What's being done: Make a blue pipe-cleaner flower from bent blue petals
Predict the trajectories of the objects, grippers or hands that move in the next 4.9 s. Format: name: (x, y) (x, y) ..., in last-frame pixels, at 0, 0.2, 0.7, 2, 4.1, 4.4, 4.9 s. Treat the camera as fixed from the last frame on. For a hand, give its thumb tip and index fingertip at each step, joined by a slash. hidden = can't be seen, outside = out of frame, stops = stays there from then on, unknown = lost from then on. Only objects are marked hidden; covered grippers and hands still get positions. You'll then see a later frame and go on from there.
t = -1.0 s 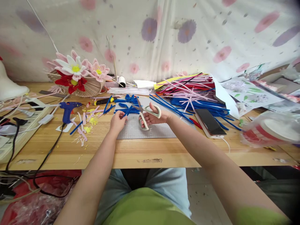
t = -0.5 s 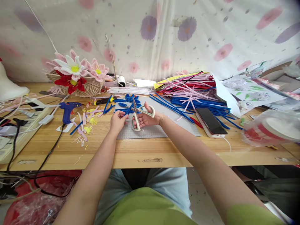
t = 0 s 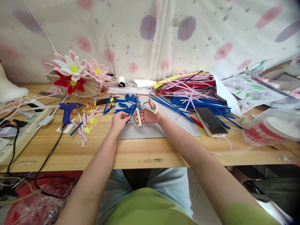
white-handled scissors: (140, 109) (140, 109) (140, 111) (163, 93) (153, 98) (153, 101) (151, 106)
blue pipe cleaner: hidden hidden hidden (153, 89) (142, 104) (142, 110) (141, 115)
left hand: (134, 116)/(128, 116) (134, 117)/(129, 116) (132, 117)/(127, 116) (129, 113)/(129, 105) unknown
right hand: (146, 99)/(136, 113) (146, 100)/(138, 113) (140, 107)/(140, 114) (168, 99)/(169, 93) (145, 103)/(148, 101) (146, 104)/(148, 102) (146, 109)/(149, 108)

